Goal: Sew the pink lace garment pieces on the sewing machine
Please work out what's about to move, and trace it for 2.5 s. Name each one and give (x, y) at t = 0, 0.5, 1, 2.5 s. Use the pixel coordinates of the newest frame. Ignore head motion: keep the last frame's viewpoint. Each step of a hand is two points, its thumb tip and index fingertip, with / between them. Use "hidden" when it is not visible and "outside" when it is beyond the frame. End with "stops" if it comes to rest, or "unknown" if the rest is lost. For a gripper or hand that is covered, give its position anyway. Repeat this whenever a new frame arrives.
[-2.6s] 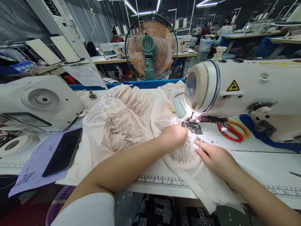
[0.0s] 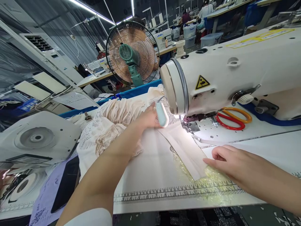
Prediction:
pale pink lace bra piece: hidden (168, 123) (160, 114) hidden

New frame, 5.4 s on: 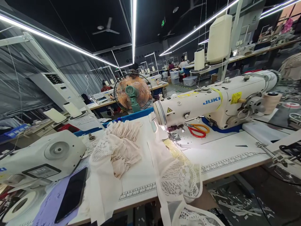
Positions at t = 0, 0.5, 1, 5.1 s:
pale pink lace bra piece: hidden hidden (166, 195) (195, 186)

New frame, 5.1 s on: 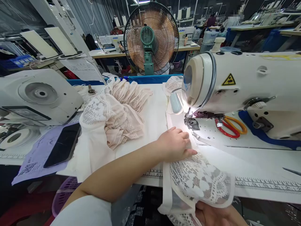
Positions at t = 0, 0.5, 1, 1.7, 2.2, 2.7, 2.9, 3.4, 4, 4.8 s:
pale pink lace bra piece: (193, 179) (181, 169) (175, 162) (167, 156) (171, 171) (171, 172) (172, 171) (171, 161) (170, 149) (167, 141)
left hand: (197, 154)/(187, 145) (199, 155)/(189, 145) (194, 144)/(189, 135) (186, 143)/(185, 126) (187, 158)/(191, 154) (186, 156)/(187, 158) (188, 159)/(193, 153) (188, 149)/(189, 147) (181, 133)/(186, 133) (178, 124)/(181, 125)

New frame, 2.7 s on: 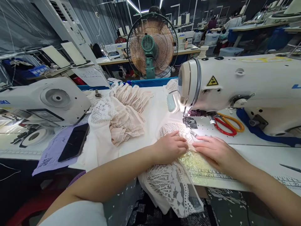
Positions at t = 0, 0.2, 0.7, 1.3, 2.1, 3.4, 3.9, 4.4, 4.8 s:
pale pink lace bra piece: (169, 166) (170, 165) (169, 156) (168, 146) (166, 138) (175, 145) (175, 143) stops
left hand: (183, 151)/(184, 154) (184, 154)/(189, 149) (185, 145)/(186, 144) (178, 131)/(184, 131) (176, 122)/(179, 123) (173, 136)/(181, 128) (172, 133)/(182, 127) (175, 133)/(179, 128) (175, 133)/(179, 130)
right hand: (202, 151)/(195, 152) (202, 156)/(194, 153) (197, 153)/(189, 147) (191, 146)/(187, 140) (195, 146)/(189, 141) (192, 142)/(186, 139) (191, 142)/(187, 139) (191, 141)/(187, 137) (191, 140)/(187, 136)

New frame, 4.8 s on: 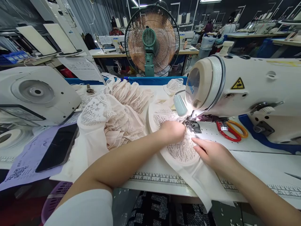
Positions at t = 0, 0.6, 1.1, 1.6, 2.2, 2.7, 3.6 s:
pale pink lace bra piece: (179, 147) (179, 144) (177, 135) (176, 127) (177, 123) (167, 114) (165, 107)
left hand: (179, 138)/(182, 134) (183, 137)/(174, 133) (175, 151)/(170, 122) (169, 134)/(169, 110) (180, 128)/(179, 121) (195, 166)/(184, 158) (178, 141)/(183, 140)
right hand: (197, 146)/(191, 140) (203, 154)/(196, 153) (200, 150)/(192, 143) (196, 143)/(189, 134) (215, 165)/(208, 167) (211, 163)/(201, 163) unknown

